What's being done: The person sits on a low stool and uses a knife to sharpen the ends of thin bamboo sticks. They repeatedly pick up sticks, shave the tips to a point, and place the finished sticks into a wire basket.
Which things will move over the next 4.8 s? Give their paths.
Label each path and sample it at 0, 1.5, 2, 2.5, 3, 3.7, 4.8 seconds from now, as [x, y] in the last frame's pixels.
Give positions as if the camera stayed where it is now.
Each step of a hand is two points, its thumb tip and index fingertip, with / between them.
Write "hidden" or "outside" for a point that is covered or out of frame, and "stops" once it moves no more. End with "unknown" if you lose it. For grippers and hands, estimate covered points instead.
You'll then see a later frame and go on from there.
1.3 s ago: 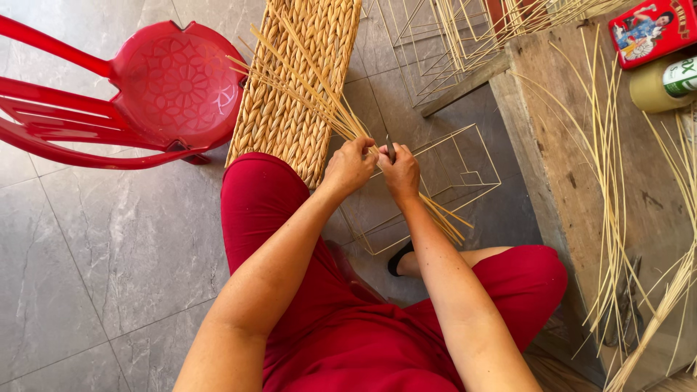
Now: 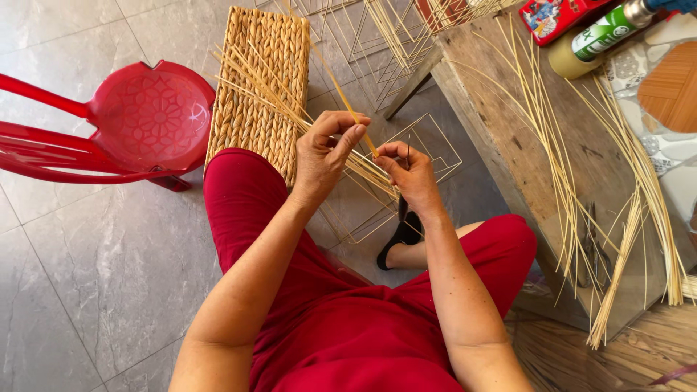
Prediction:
black-handled knife: [408, 161] [451, 274] [518, 260] [503, 270] [449, 292] [485, 259] [571, 256]
thin bamboo stick: [344, 100] [359, 196] [507, 232] [540, 216] [508, 207] [548, 217] [484, 256]
left hand: [362, 128]/[364, 119] [354, 198]/[354, 196] [423, 284]/[434, 260] [420, 246]/[429, 240] [436, 255]/[441, 249] [419, 280]/[426, 286] [351, 280]/[351, 298]
right hand: [378, 159]/[377, 156] [456, 269]/[438, 225] [533, 259]/[501, 223] [521, 270]/[493, 232] [455, 308]/[444, 254] [485, 263]/[499, 227] [576, 253]/[576, 234]

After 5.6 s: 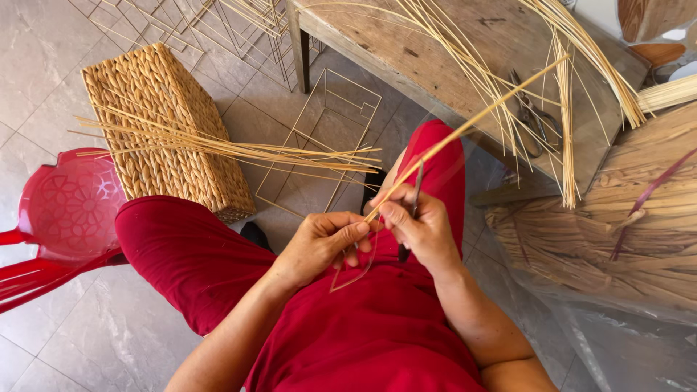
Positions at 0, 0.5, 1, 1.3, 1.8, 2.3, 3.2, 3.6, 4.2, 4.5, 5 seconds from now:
black-handled knife: [412, 212] [551, 209] [484, 226] [455, 245] [468, 165] [497, 46] [272, 171] [275, 166] [312, 200] [354, 196] [419, 176]
thin bamboo stick: [441, 145] [330, 152] [367, 149] [367, 218] [334, 167] [447, 28] hidden hidden hidden hidden hidden
thin bamboo stick: hidden hidden hidden hidden hidden hidden hidden [197, 145] [211, 166] [111, 187] [150, 214]
left hand: [362, 225]/[375, 228] [314, 179]/[323, 164] [329, 187]/[330, 181] [378, 223]/[384, 214] [323, 172]/[330, 157] [235, 145]/[238, 136] [177, 141]/[177, 133] [171, 142]/[169, 134] [146, 143]/[145, 127] [1, 183]/outside [56, 213]/[77, 217]
right hand: [389, 204]/[378, 201] [534, 202]/[533, 206] [479, 241]/[476, 243] [442, 218]/[444, 198] [454, 162]/[456, 155] [488, 58]/[494, 52] [272, 173]/[272, 167] [272, 174]/[274, 171] [297, 209]/[296, 208] [337, 208]/[334, 207] [400, 190]/[401, 183]

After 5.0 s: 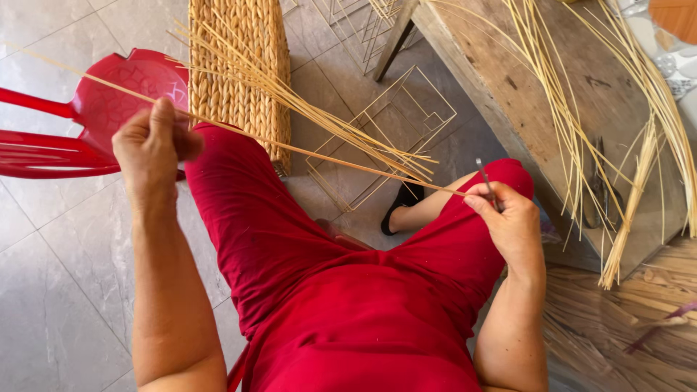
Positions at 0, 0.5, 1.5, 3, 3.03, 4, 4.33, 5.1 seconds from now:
black-handled knife: [490, 192] [472, 211] [446, 265] [440, 248] [444, 246] [435, 247] [422, 251] [424, 246]
thin bamboo stick: [245, 133] [268, 204] [326, 248] [325, 251] [325, 251] [362, 217] [380, 208] [381, 208]
left hand: [169, 100]/[182, 112] [415, 206]/[432, 180] [406, 208]/[417, 196] [411, 209]/[420, 191] [409, 210]/[419, 191] [396, 215]/[403, 197] [395, 212]/[400, 201] [376, 219]/[381, 210]
right hand: [466, 198]/[469, 192] [438, 210]/[438, 189] [476, 235]/[444, 188] [468, 205]/[442, 195] [473, 204]/[447, 193] [451, 195]/[427, 188] [434, 199]/[410, 192] [432, 195]/[406, 183]

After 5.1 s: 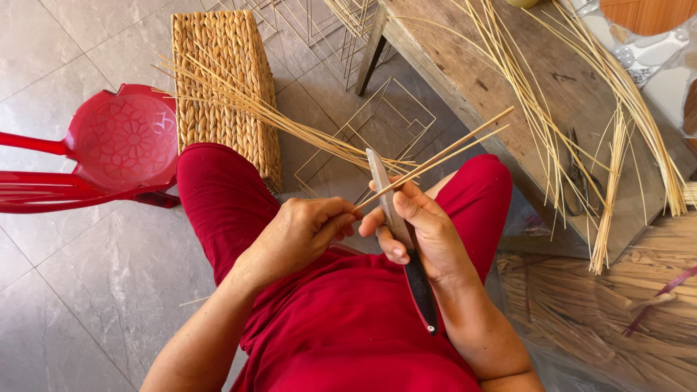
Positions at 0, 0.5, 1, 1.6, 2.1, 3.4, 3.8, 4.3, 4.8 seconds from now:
black-handled knife: [401, 240] [403, 234] [390, 241] [387, 240] [385, 240] [411, 211] [541, 231] [629, 264] [476, 225]
thin bamboo stick: [357, 207] [375, 191] [380, 181] [389, 169] [389, 166] [405, 144] [322, 114] [325, 109] [319, 117]
left hand: [353, 218]/[358, 210] [352, 215]/[361, 204] [359, 205]/[359, 200] [357, 204]/[358, 199] [356, 204]/[353, 202] [364, 180]/[379, 181] [314, 148]/[325, 134] [324, 119]/[327, 106] [297, 82]/[293, 67]
right hand: [403, 191]/[379, 182] [405, 188]/[382, 182] [390, 191]/[368, 187] [388, 189]/[365, 185] [385, 189]/[364, 186] [417, 184]/[413, 169] [541, 186]/[525, 184] [609, 213]/[606, 229] [463, 222]/[450, 215]

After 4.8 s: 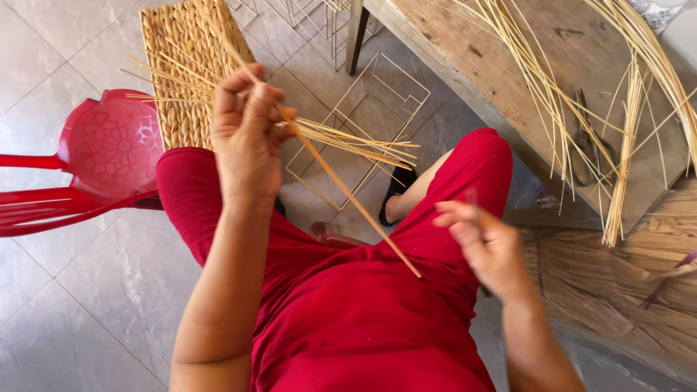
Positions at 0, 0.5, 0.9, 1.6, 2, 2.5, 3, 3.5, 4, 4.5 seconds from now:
black-handled knife: [475, 223] [422, 234] [411, 226] [401, 262] [400, 259] [401, 257] [395, 252] [357, 224] [370, 174] [345, 228]
thin bamboo stick: [292, 125] [380, 175] [362, 174] [338, 177] [337, 175] [341, 174] [337, 170] [361, 151] [354, 194] [324, 188]
left hand: [262, 90]/[257, 72] [363, 211]/[376, 187] [379, 220]/[393, 206] [374, 206]/[382, 184] [373, 207]/[381, 189] [372, 207]/[386, 191] [367, 201]/[377, 181] [313, 219]/[319, 228] [303, 309]/[296, 337] [278, 261]/[304, 256]
right hand: [461, 222]/[447, 213] [404, 213]/[402, 225] [407, 192]/[375, 192] [408, 238]/[389, 200] [404, 237]/[388, 202] [402, 230]/[390, 202] [391, 228]/[383, 205] [352, 239]/[354, 214] [359, 186]/[371, 154] [312, 233]/[309, 207]

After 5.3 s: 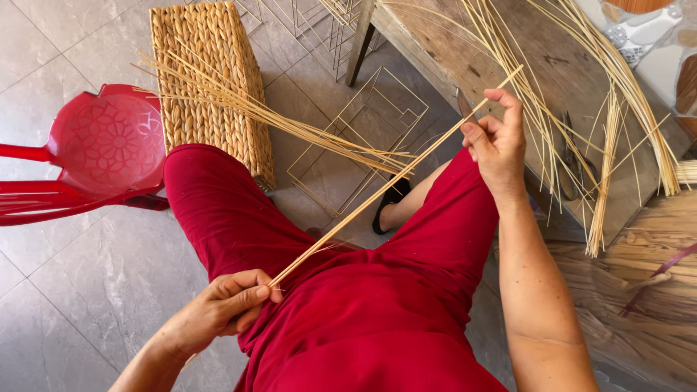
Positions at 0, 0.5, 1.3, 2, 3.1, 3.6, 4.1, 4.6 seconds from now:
black-handled knife: [470, 118] [542, 137] [401, 203] [421, 163] [419, 267] [407, 270] [409, 266] [409, 261]
thin bamboo stick: [376, 196] [292, 211] [392, 157] [401, 147] [376, 129] [371, 128] [364, 128] [358, 129]
left hand: [264, 286]/[277, 302] [260, 258]/[278, 258] [291, 180]/[293, 174] [292, 152]/[267, 141] [369, 216]/[390, 192] [386, 216]/[397, 186] [392, 215]/[399, 182] [387, 211]/[400, 176]
right hand: [465, 120]/[488, 94] [535, 113]/[538, 106] [386, 168]/[381, 171] [401, 140]/[394, 127] [431, 249]/[413, 199] [409, 246]/[391, 210] [408, 241]/[394, 207] [408, 234]/[397, 203]

